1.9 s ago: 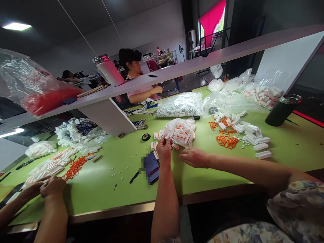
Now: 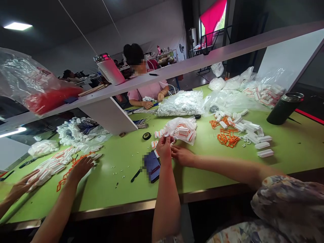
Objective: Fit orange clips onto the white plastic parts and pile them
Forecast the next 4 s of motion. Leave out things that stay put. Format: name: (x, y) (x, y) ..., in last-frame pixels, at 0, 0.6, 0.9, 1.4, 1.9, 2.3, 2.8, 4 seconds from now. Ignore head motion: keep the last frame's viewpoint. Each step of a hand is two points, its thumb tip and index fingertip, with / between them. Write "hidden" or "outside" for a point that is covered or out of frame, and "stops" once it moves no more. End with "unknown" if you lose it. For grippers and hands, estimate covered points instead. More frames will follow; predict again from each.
clear plastic bag of white and orange parts: (180, 130) (181, 130) (181, 129) (180, 129) (177, 112) (176, 118) (175, 125) (173, 129)
left hand: (169, 135)/(169, 133) (169, 135)/(168, 134) (169, 135)/(168, 133) (169, 135)/(168, 134) (159, 113)/(161, 115) (155, 118)/(155, 119) (160, 126)/(158, 125) (166, 138)/(159, 133)
right hand: (173, 158)/(167, 155) (190, 161)/(182, 155) (189, 168)/(182, 169) (178, 135)/(174, 127) (184, 100)/(184, 102) (187, 108)/(184, 106) (188, 138)/(185, 135) (170, 138)/(167, 134)

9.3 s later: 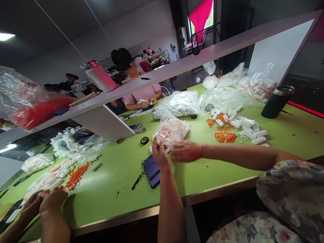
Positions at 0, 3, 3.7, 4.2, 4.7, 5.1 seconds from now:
clear plastic bag of white and orange parts: (171, 132) (202, 100) (231, 85) (241, 88) (247, 90) (251, 92)
right hand: (175, 159)/(174, 159) (197, 72)/(195, 73) (234, 59)/(233, 61) (249, 55)/(247, 59) unknown

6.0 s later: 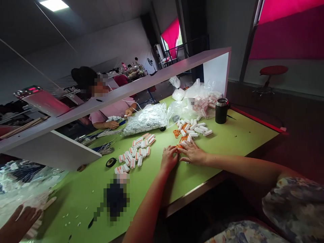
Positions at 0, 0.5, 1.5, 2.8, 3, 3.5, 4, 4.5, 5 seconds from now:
white plastic part: hidden (189, 158) (189, 158) (174, 149) (172, 149) (173, 149) (172, 147) stops
orange clip: hidden hidden hidden (176, 141) (175, 143) (175, 148) stops
left hand: (178, 153)/(180, 150) (168, 157)/(171, 154) (176, 155)/(178, 154) (175, 152)/(173, 148) (171, 151)/(170, 147) (172, 151)/(173, 147) (171, 152)/(170, 147) stops
right hand: (180, 159)/(178, 149) (177, 136)/(178, 138) (180, 141)/(180, 142) (178, 139)/(176, 140) (177, 142)/(177, 141) (176, 146)/(175, 148) (176, 145)/(174, 144) (176, 144)/(176, 146) (177, 145)/(177, 145)

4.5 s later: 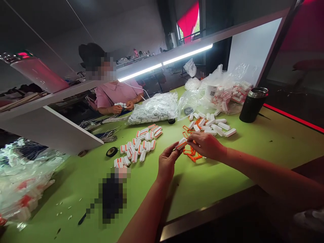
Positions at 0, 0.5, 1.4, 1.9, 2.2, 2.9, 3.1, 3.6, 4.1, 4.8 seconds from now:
white plastic part: (182, 143) (183, 143) (181, 143) (181, 143) (182, 143) (180, 142) (181, 144) (183, 150) stops
orange clip: (182, 145) (184, 145) (181, 145) (182, 145) (182, 145) (181, 144) (181, 146) (183, 152) stops
left hand: (179, 150)/(177, 143) (180, 150)/(180, 144) (178, 150)/(177, 143) (179, 150)/(178, 144) (180, 151)/(178, 144) (180, 150)/(176, 143) (182, 151)/(179, 143) (183, 153)/(183, 147) stops
right hand: (189, 142)/(189, 144) (190, 143)/(190, 142) (189, 142)/(188, 141) (190, 143)/(190, 145) (189, 142)/(189, 143) (188, 153)/(186, 153) (186, 153)/(188, 153) (188, 148)/(187, 147) (190, 151)/(187, 154) (192, 152)/(188, 157)

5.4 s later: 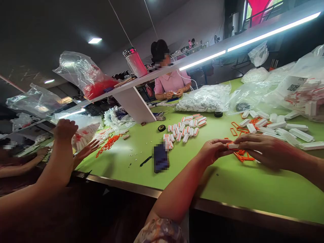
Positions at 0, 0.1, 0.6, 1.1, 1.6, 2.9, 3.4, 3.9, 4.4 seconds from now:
white plastic part: (233, 146) (233, 145) (229, 142) (230, 139) (231, 138) (233, 139) (233, 140) stops
orange clip: (233, 148) (233, 147) (230, 143) (231, 141) (232, 140) (233, 141) (233, 142) stops
left hand: (227, 146)/(231, 142) (227, 146)/(230, 142) (224, 143)/(226, 140) (225, 142)/(225, 139) (225, 141)/(224, 138) (228, 142)/(226, 140) stops
right hand: (245, 149)/(233, 149) (245, 149)/(232, 148) (244, 145)/(233, 143) (240, 139)/(240, 140) (241, 139)/(239, 140) (241, 140)/(242, 144) (241, 141)/(242, 144) (241, 142)/(242, 144) (242, 140)/(243, 144)

